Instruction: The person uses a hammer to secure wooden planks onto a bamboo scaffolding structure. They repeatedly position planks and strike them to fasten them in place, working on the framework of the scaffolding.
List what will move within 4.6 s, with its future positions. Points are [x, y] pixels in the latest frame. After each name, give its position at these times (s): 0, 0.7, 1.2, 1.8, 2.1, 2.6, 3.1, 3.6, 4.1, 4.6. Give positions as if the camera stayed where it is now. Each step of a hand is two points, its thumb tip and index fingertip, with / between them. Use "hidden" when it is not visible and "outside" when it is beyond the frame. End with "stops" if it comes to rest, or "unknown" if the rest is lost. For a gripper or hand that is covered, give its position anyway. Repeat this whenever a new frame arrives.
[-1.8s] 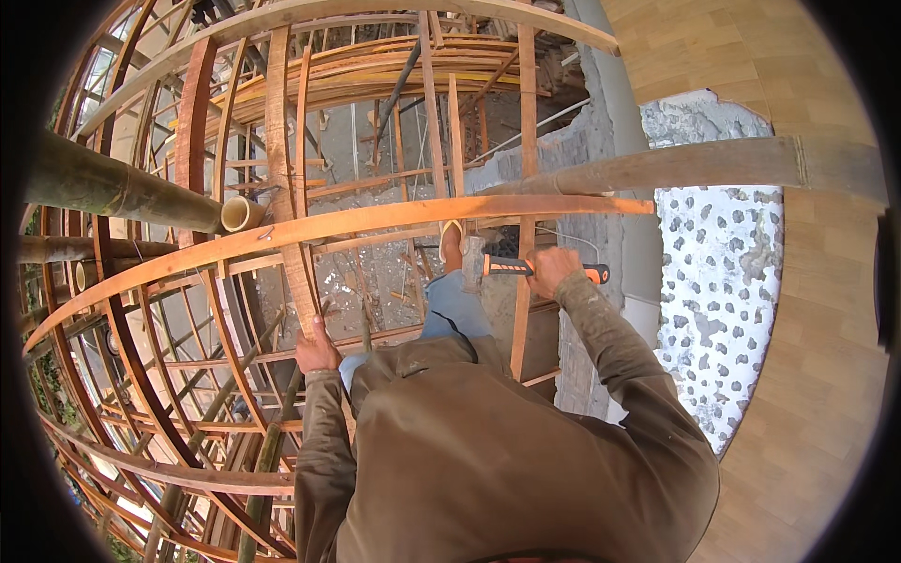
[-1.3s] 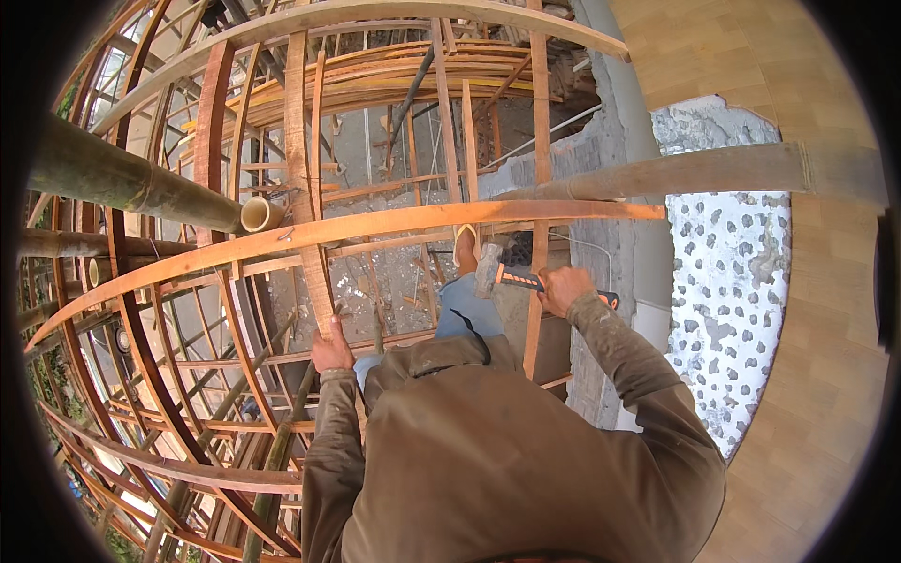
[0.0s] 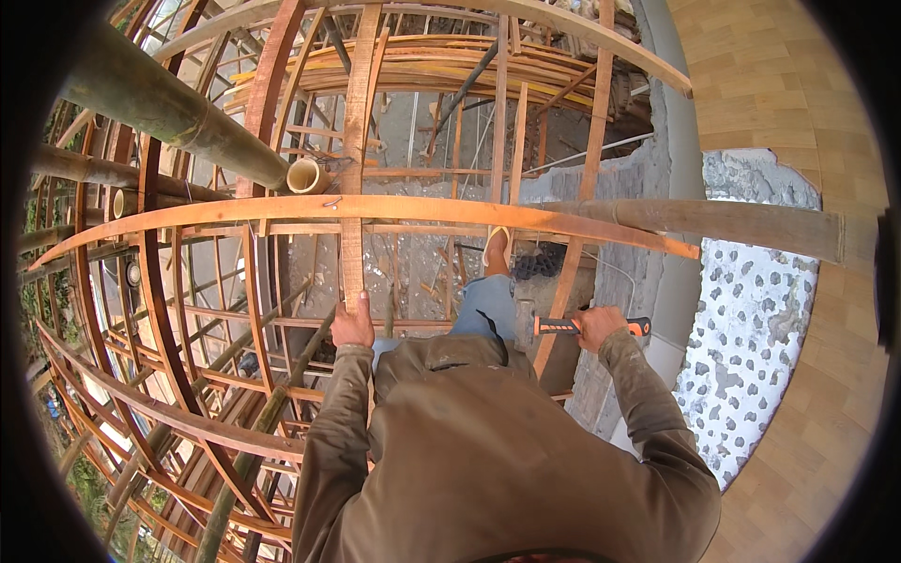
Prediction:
small sledgehammer with orange and black handle: [584, 327] [582, 312] [583, 322] [589, 284] [595, 293] [586, 287] [558, 335] [558, 332] [601, 301] [583, 312]
right hand: [579, 330]/[583, 321] [585, 321]/[587, 313] [586, 328]/[586, 319] [589, 293]/[593, 284] [590, 299]/[594, 287] [583, 297]/[587, 286] [554, 345]/[560, 339] [547, 322]/[544, 318] [590, 310]/[583, 298] [570, 302]/[573, 298]

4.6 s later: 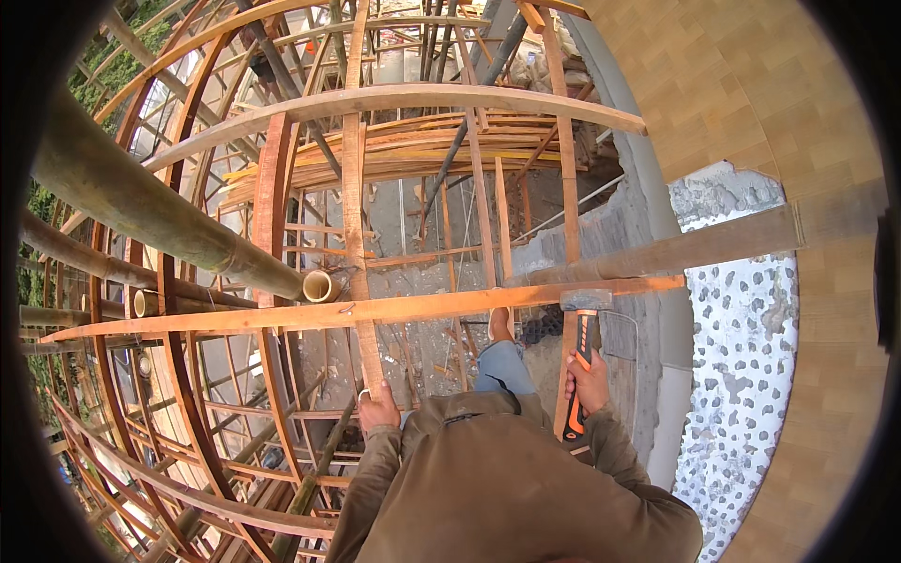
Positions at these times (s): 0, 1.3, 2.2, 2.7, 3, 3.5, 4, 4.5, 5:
small sledgehammer with orange and black handle: [581, 365] [601, 344] [616, 338] [609, 332] [593, 370] [551, 394] [531, 385] [523, 390] [526, 380]
left hand: [383, 383]/[374, 394] [375, 388]/[361, 395] [383, 386]/[371, 386] [376, 381]/[364, 387] [378, 379]/[360, 385] [378, 372]/[357, 386] [379, 372]/[364, 382] [378, 373]/[362, 381] [376, 371]/[357, 380]
right hand: [568, 359]/[571, 355] [590, 340]/[594, 340] [604, 336]/[607, 332] [597, 330]/[601, 329] [579, 367]/[581, 365] [557, 376]/[556, 381] [539, 362]/[541, 368] [525, 369]/[525, 371] [533, 365]/[536, 372]

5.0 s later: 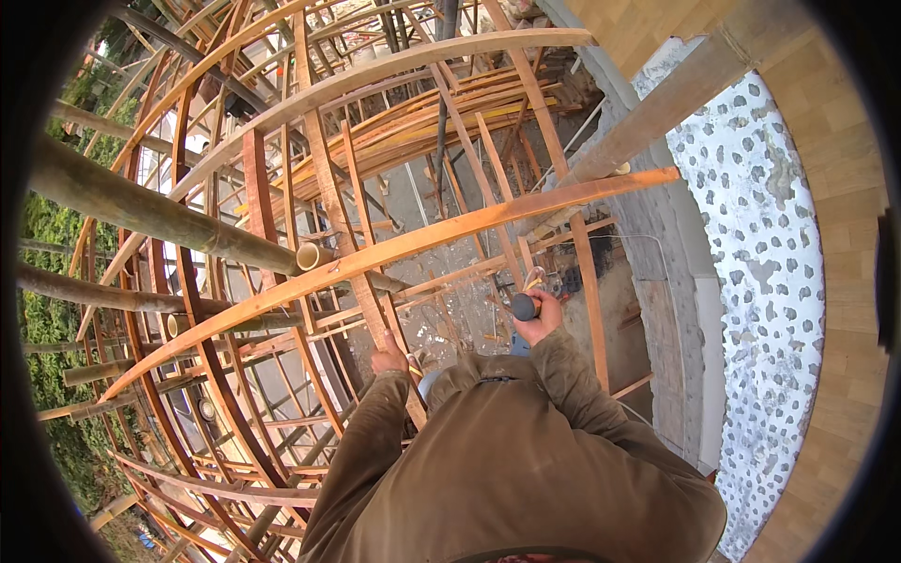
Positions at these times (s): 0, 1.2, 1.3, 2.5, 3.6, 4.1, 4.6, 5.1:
small sledgehammer with orange and black handle: [527, 304] [579, 284] [585, 283] [597, 282] [588, 249] [581, 239] [588, 249] [583, 240]
right hand: [529, 286]/[535, 293] [584, 299]/[587, 286] [588, 294]/[590, 282] [595, 284]/[593, 278] [592, 260]/[587, 250] [584, 251]/[586, 244] stops

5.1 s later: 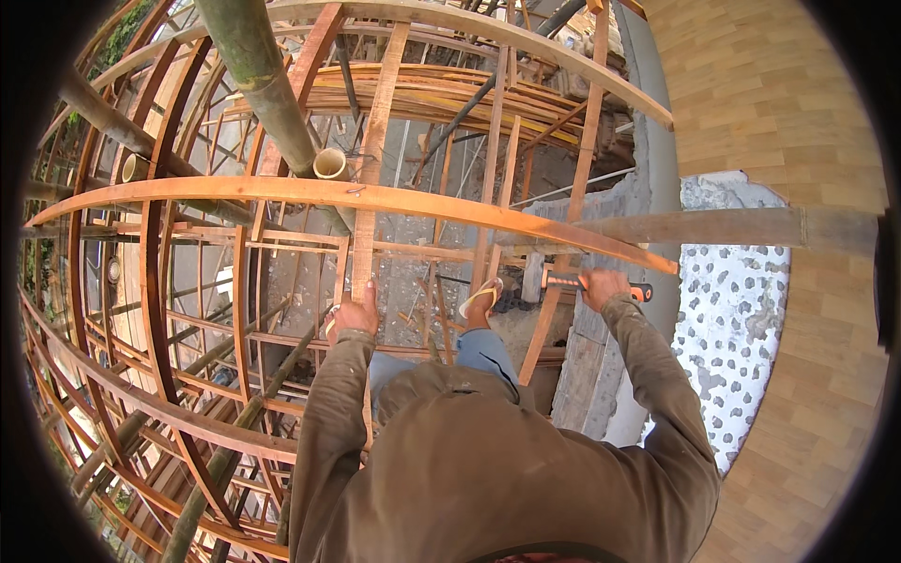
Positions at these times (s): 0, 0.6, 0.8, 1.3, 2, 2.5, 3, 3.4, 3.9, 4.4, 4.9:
small sledgehammer with orange and black handle: [584, 284] [590, 276] [573, 325] [565, 333] [577, 284] [584, 274] [584, 273] [572, 306] [577, 297] [583, 274] [574, 275]
right hand: [580, 298]/[583, 291] [583, 293]/[587, 286] [570, 331]/[573, 323] [562, 337]/[567, 330] [575, 300]/[576, 290] [580, 287]/[585, 279] [578, 291]/[580, 283] [571, 306]/[574, 299] [576, 300]/[578, 292] [576, 289]/[581, 279] [569, 286]/[575, 279]

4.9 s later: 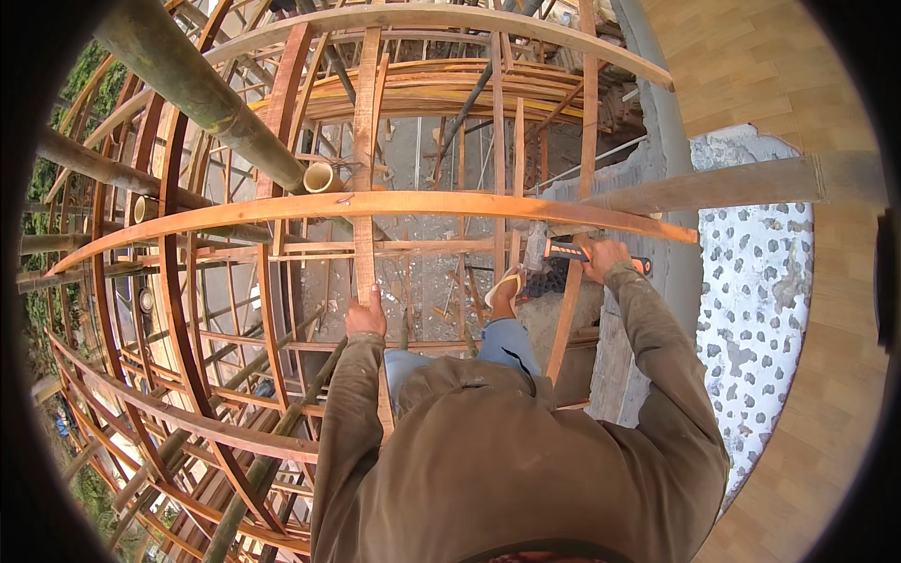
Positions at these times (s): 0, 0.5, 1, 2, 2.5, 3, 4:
small sledgehammer with orange and black handle: [586, 255] [574, 267] [548, 277] [570, 273] [593, 267] [590, 181] [577, 94]
left hand: [375, 286]/[363, 302] [374, 286]/[360, 298] [371, 287]/[355, 294] [468, 209]/[424, 200] [466, 199]/[433, 198] [471, 210]/[430, 210] [486, 199]/[445, 206]
right hand: [582, 267]/[588, 259] [576, 279]/[581, 268] [555, 302]/[560, 299] [554, 274]/[557, 279] [579, 268]/[581, 273] [583, 183]/[573, 174] [566, 99]/[564, 101]

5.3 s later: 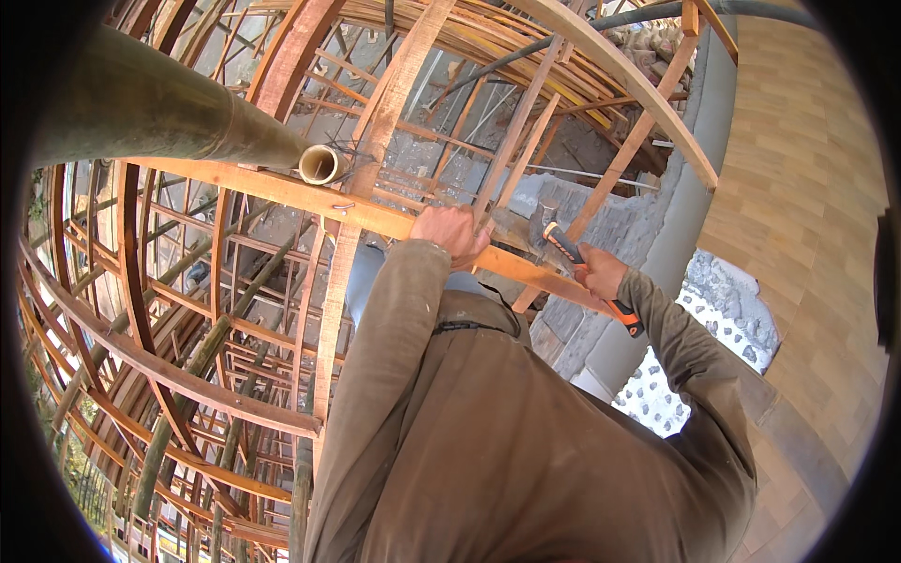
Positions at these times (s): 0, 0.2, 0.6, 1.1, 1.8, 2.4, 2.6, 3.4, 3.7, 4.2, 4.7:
small sledgehammer with orange and black handle: [583, 267] [607, 210] [600, 259] [596, 262] [633, 228] [607, 229] [595, 227] [551, 284] [544, 271] [502, 262] [459, 235]
left hand: [486, 230]/[458, 225] [486, 231]/[457, 222] [485, 228]/[457, 226] [485, 230]/[458, 226] [487, 227]/[459, 226] [489, 224]/[462, 223] [488, 223]/[463, 222] [486, 216]/[470, 199] [387, 250]/[361, 233] [365, 255]/[326, 244] [360, 256]/[324, 242]
right hand: [575, 258]/[580, 258] [594, 205]/[597, 210] [586, 249]/[591, 256] [586, 253]/[591, 258] [619, 215]/[620, 221] [591, 224]/[591, 225] [586, 222]/[578, 205] [543, 298]/[546, 281] [543, 294]/[545, 277] [506, 281]/[507, 259] [452, 252]/[467, 230]

